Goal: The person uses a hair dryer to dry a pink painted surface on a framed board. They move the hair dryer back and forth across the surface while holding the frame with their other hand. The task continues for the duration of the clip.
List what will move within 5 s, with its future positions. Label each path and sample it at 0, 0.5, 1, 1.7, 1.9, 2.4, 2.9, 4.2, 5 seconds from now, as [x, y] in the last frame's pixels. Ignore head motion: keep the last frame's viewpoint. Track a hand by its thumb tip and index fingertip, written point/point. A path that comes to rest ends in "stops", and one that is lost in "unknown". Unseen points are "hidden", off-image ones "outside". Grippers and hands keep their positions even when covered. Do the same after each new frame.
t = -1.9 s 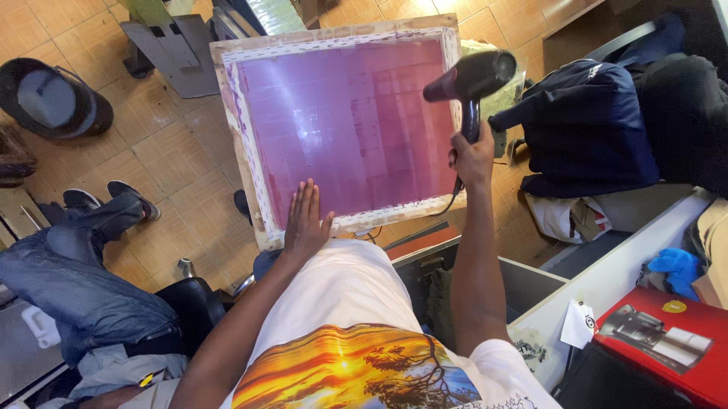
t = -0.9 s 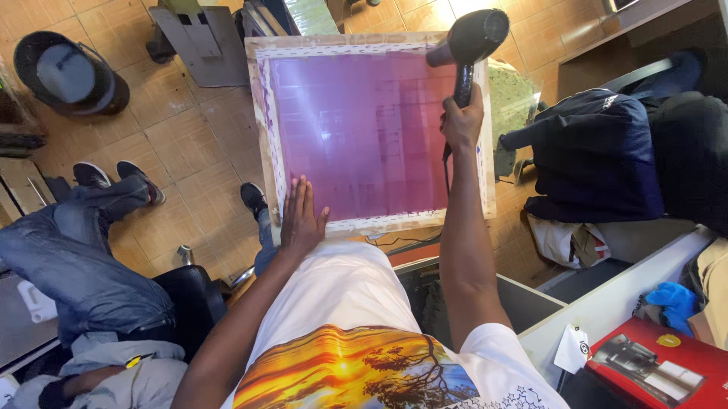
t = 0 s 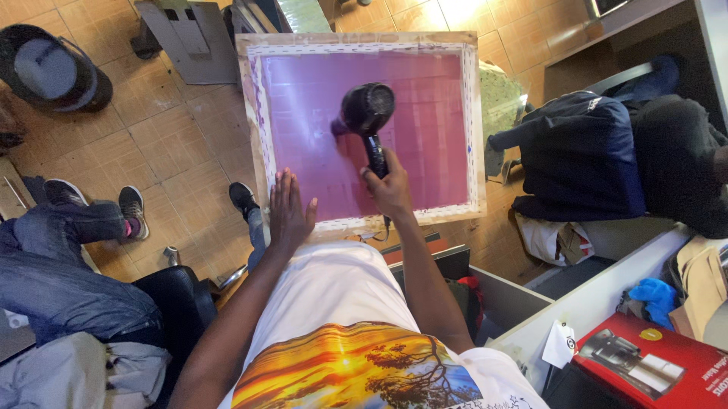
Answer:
black hair dryer: [366, 115] [327, 126] [294, 142] [367, 188] [409, 191] [430, 176] [420, 131] [365, 45] [287, 92]
left hand: [317, 199]/[296, 178] [324, 206]/[304, 183] [311, 222]/[292, 197] [326, 209]/[304, 179] [323, 206]/[303, 177] [329, 206]/[307, 179] [330, 213]/[308, 185] [320, 212]/[295, 188] [329, 221]/[313, 194]
right hand: [364, 171]/[372, 153] [336, 184]/[343, 160] [317, 198]/[319, 173] [374, 244]/[377, 223] [404, 244]/[409, 224] [419, 227]/[423, 216] [406, 184]/[412, 170] [359, 110]/[368, 92] [312, 156]/[312, 128]

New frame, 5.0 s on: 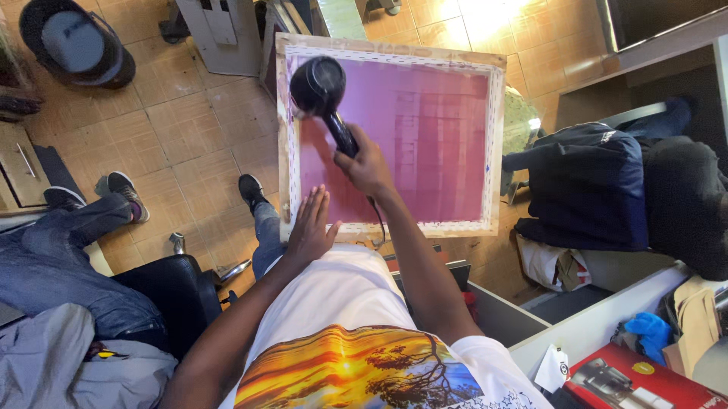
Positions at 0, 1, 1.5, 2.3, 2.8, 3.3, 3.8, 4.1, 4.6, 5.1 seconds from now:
black hair dryer: [320, 92] [402, 155] [375, 117] [364, 125] [377, 180] [446, 184] [454, 166] [453, 168] [507, 210] [514, 186]
left hand: [342, 222]/[330, 194] [353, 206]/[338, 177] [356, 226]/[348, 199] [346, 207]/[334, 179] [350, 211]/[332, 174] [359, 214]/[343, 176] [353, 213]/[335, 179] [352, 215]/[332, 180] unknown
right hand: [335, 158]/[339, 130] [391, 212]/[397, 194] [367, 179]/[373, 158] [363, 186]/[375, 161] [378, 236]/[384, 211] [427, 235]/[436, 221] [430, 214]/[436, 208] [431, 217]/[438, 209] [478, 247]/[488, 246] [481, 227]/[488, 228]

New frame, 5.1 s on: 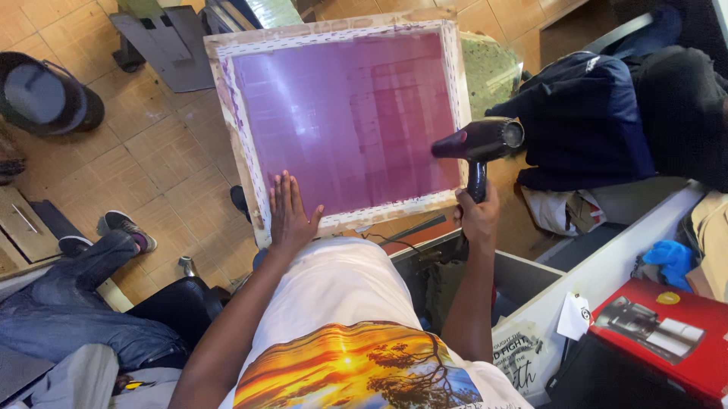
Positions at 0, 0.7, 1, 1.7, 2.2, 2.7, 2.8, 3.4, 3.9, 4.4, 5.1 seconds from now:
black hair dryer: [483, 143] [482, 85] [474, 67] [468, 10] [468, 17] [432, 56] [425, 60] [446, 96] [409, 118] [367, 151] [437, 174]
left hand: [324, 206]/[294, 178] [321, 207]/[288, 181] [318, 204]/[285, 180] [312, 195]/[280, 171] [313, 194]/[281, 171] [314, 193]/[281, 170] [315, 195]/[282, 171] [339, 214]/[317, 185] [347, 220]/[339, 192] [346, 225]/[346, 204] [333, 199]/[308, 171]
right hand: [459, 193]/[466, 192] [458, 136]/[467, 127] [452, 120]/[461, 114] [446, 69]/[455, 61] [444, 80]/[453, 71] [419, 115]/[427, 107] [414, 120]/[421, 109] [426, 148]/[434, 143] [397, 172]/[402, 164] [372, 205]/[375, 189] [427, 226]/[442, 205]

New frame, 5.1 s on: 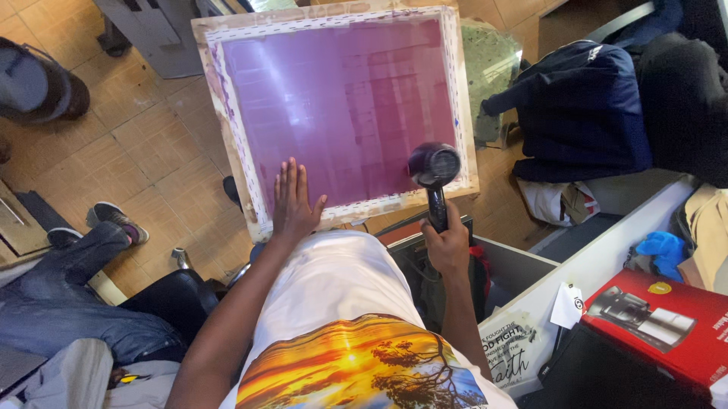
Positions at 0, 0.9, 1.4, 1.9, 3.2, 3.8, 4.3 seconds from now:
black hair dryer: [433, 170] [454, 182] [476, 171] [480, 151] [417, 103] [392, 50] [329, 64]
left hand: [327, 195]/[302, 167] [329, 202]/[307, 172] [334, 207]/[314, 176] [337, 210]/[317, 179] [334, 187]/[313, 157] [329, 165]/[312, 135] [311, 163]/[287, 139]
right hand: [423, 223]/[438, 202] [438, 234]/[443, 223] [453, 219]/[458, 211] [453, 200]/[460, 191] [403, 159]/[410, 152] [382, 112]/[398, 91] [337, 125]/[348, 96]

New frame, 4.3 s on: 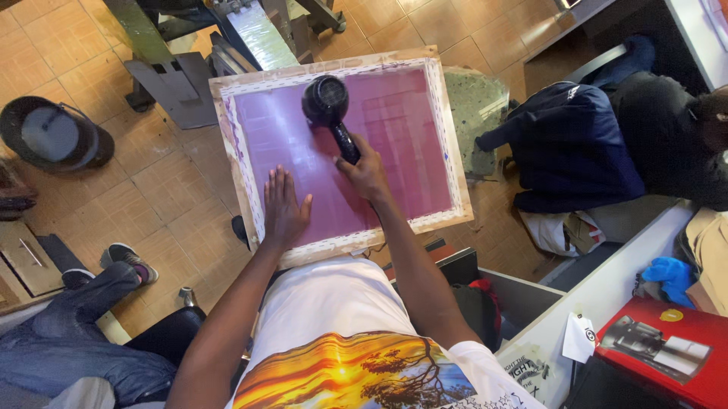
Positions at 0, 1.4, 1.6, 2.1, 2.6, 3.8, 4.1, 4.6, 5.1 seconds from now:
black hair dryer: [326, 107] [367, 168] [416, 167] [469, 188] [468, 159] [442, 49] [413, 64] [419, 93] [441, 102]
left hand: [312, 195]/[289, 173] [327, 217]/[307, 194] [328, 223]/[311, 199] [315, 218]/[294, 194] [302, 213]/[265, 193] [302, 235]/[267, 214] [307, 231]/[271, 211] [326, 226]/[294, 202] [324, 216]/[295, 189]
right hand: [335, 159]/[344, 134] [368, 224]/[373, 201] [406, 218]/[413, 203] [449, 230]/[457, 235] [446, 202]/[455, 202] [425, 99]/[434, 93] [405, 117]/[413, 111] [408, 146]/[416, 140] [424, 151]/[432, 149]

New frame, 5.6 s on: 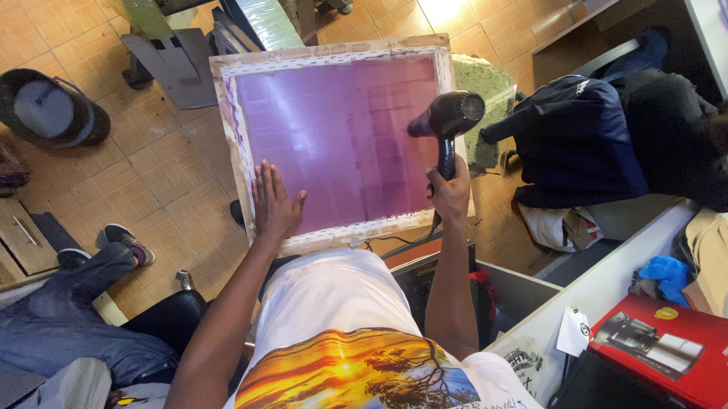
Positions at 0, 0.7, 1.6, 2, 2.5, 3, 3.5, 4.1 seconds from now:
black hair dryer: [449, 120] [425, 139] [255, 64] [260, 112] [331, 181] [386, 151] [346, 174] [416, 194]
left hand: [308, 192]/[276, 167] [316, 184]/[284, 159] [322, 231]/[311, 208] [305, 233]/[299, 214] [305, 215]/[294, 197] [320, 181]/[310, 162] [326, 205]/[302, 172] [304, 221]/[287, 194]
right hand: [428, 171]/[436, 165] [412, 189]/[420, 180] [274, 129]/[282, 99] [283, 172]/[286, 144] [341, 239]/[344, 214] [382, 207]/[393, 184] [352, 226]/[359, 205] [408, 243]/[422, 222]

